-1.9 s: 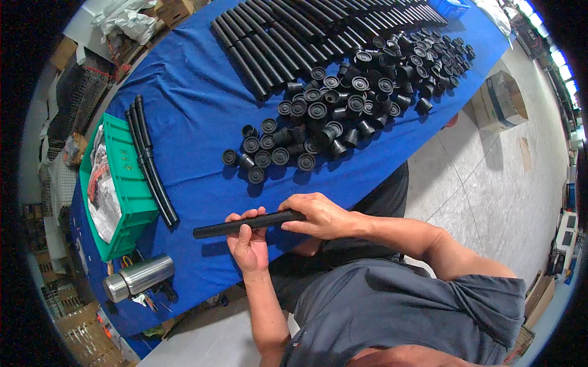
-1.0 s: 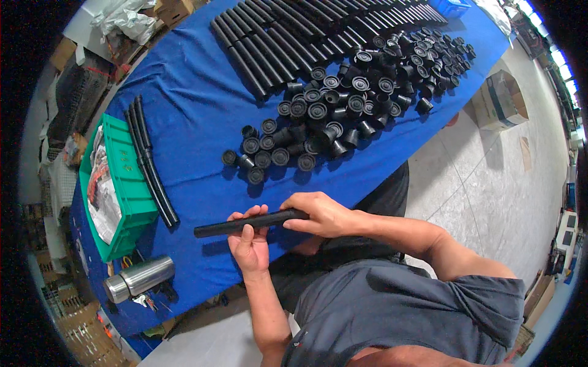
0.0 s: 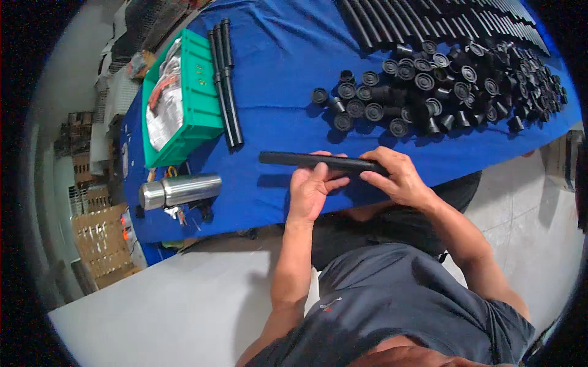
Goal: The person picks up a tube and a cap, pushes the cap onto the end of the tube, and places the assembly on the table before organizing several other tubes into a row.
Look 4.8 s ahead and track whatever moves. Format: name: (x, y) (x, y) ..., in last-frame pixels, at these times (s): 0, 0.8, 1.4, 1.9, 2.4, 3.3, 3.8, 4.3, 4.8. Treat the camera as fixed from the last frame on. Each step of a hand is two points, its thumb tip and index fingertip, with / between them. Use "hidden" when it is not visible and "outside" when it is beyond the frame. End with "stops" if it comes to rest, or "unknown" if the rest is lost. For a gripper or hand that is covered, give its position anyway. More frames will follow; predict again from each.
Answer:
black tube with end cap: (323, 162) (263, 106) (245, 102) stops
left hand: (323, 165)/(328, 153) (266, 127)/(253, 115) (247, 93)/(240, 76) (247, 91)/(241, 78) (287, 104)/(281, 89) (313, 38)/(303, 30) (317, 37)/(308, 34) (319, 38)/(307, 34) (321, 39)/(310, 37)
right hand: (364, 178)/(364, 161) (366, 171)/(368, 140) (368, 168)/(367, 151) (370, 163)/(368, 152) (369, 167)/(368, 155) (410, 123)/(405, 116) (445, 10)/(443, 19) (440, 9)/(437, 17) (435, 6)/(426, 9)

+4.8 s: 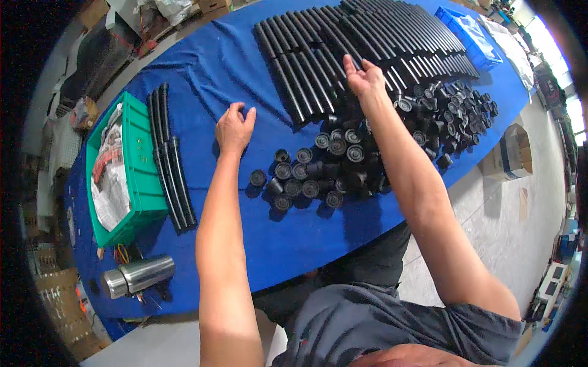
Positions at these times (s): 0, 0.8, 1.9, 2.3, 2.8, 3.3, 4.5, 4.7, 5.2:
pair of black tubes: (338, 44) (332, 30) (235, 230) (232, 232) (230, 232) (227, 237) stops
bunch of three black tubes: hidden hidden hidden hidden (365, 39) (365, 39) (359, 35) (360, 33) (362, 27)
left hand: (252, 110)/(242, 107) (249, 104)/(242, 101) (246, 237)/(221, 214) (243, 235)/(219, 215) (241, 236)/(217, 216) (240, 238)/(216, 218) (238, 241)/(215, 222) (240, 239)/(216, 220) (245, 237)/(221, 217)
right hand: (362, 61)/(353, 63) (378, 46)/(368, 47) (209, 201)/(220, 199) (211, 186)/(215, 179) (393, 46)/(383, 55) (395, 53)/(381, 58) (384, 48)/(375, 51) (380, 46)/(375, 46) (389, 41)/(383, 42)

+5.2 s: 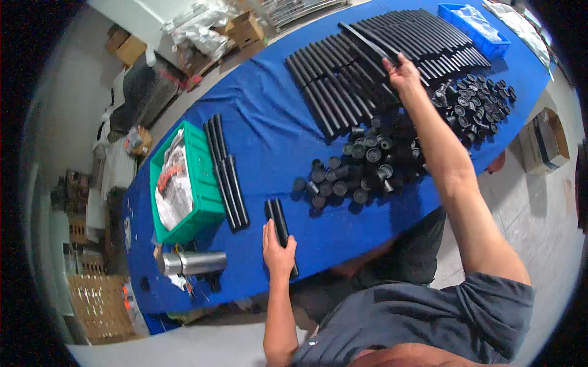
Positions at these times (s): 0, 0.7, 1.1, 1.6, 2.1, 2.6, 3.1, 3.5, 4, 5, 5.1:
bunch of three black tubes: (373, 44) (294, 203) (291, 242) (292, 236) (291, 235) (290, 217) (286, 207) stops
black plastic cap: (300, 185) hidden hidden hidden (298, 180) (320, 134) (323, 150) (331, 149) stops
left hand: (291, 235)/(271, 218) (278, 252)/(263, 235) (273, 247)/(265, 233) (316, 244)/(290, 217) (314, 242)/(293, 219) (309, 223)/(289, 201) (302, 211)/(283, 192) (299, 213)/(281, 194) (298, 215)/(280, 196) unknown
right hand: (401, 52)/(397, 54) (289, 140)/(291, 147) (268, 203)/(277, 206) (273, 199)/(280, 197) (306, 187)/(289, 176) (327, 139)/(316, 128) (334, 148)/(324, 148) (352, 72)/(348, 67) (391, 70)/(389, 69) (412, 54)/(411, 51) (411, 53)/(410, 51)

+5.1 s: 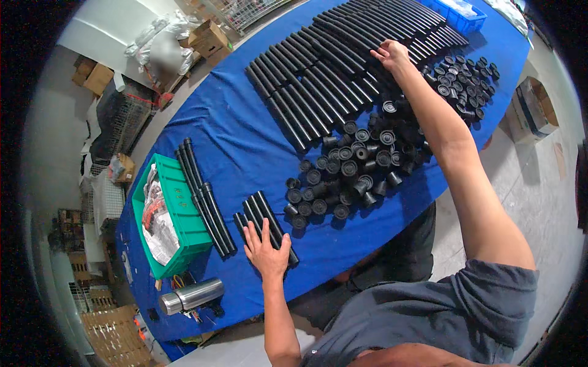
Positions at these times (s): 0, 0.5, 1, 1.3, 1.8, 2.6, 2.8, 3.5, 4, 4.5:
bunch of black tubes: (350, 36) (347, 36) (347, 32) (350, 28) (294, 62) (283, 221) (284, 221) (290, 221) (286, 221) (282, 220)
left hand: (286, 236)/(265, 219) (287, 238)/(266, 220) (288, 237)/(266, 220) (290, 236)/(269, 219) (270, 226)/(253, 215) (269, 251)/(245, 229) (287, 250)/(260, 226) (285, 246)/(280, 232) (285, 245)/(278, 227) (282, 244)/(275, 229)
right hand: (381, 43)/(380, 40) (377, 38)/(376, 33) (371, 32)/(374, 28) (374, 26)/(375, 22) (333, 38)/(323, 35) (245, 213)/(240, 212) (249, 209)/(243, 206) (237, 203)/(239, 199) (237, 190)/(241, 181) (246, 165)/(255, 158)

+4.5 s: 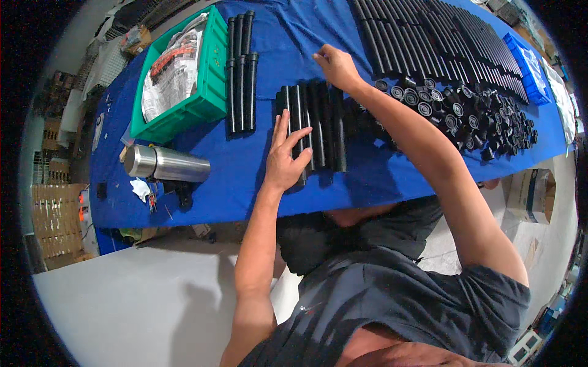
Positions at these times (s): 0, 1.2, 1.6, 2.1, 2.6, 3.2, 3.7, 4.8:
black plastic tube: hidden (301, 130) (301, 130) (301, 130) (296, 126) (292, 124) (261, 124) (259, 166)
black plastic cap: (399, 143) (399, 143) (399, 143) (399, 143) (399, 143) (399, 143) (399, 143) (377, 154)
left hand: (308, 150)/(310, 130) (321, 145)/(317, 119) (322, 144)/(309, 108) (316, 146)/(305, 111) (318, 176)/(316, 137) (317, 128)/(293, 101) (270, 134)/(254, 114) (265, 172)/(260, 160)
right hand: (310, 58)/(319, 59) (359, 138)/(348, 116) (363, 140)/(354, 115) (394, 180)/(398, 164) (354, 184)/(347, 170) (354, 182)/(351, 173) (352, 183)/(352, 174) (376, 167)/(379, 144)

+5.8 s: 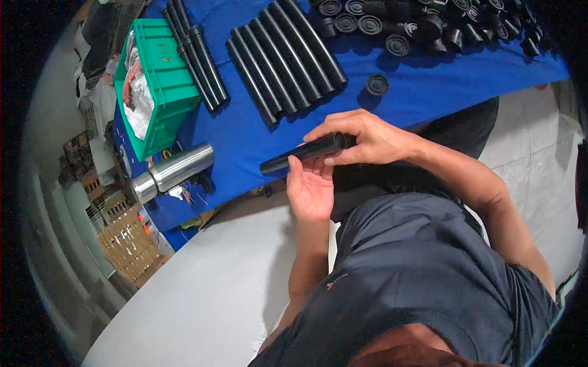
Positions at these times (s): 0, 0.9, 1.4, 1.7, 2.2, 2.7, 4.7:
black plastic tube: (303, 153) (247, 170) (299, 154) (306, 143) (309, 147) (309, 144) (308, 140)
left hand: (292, 158)/(305, 147) (279, 156)/(269, 145) (283, 155)/(303, 154) (301, 153)/(286, 148) (300, 161)/(298, 135) (302, 159)/(295, 133) (306, 153)/(298, 130)
right hand: (331, 162)/(310, 136) (331, 167)/(309, 124) (335, 158)/(316, 139) (330, 155)/(316, 126) (332, 155)/(310, 133) (331, 152)/(311, 124) (330, 148)/(310, 123)

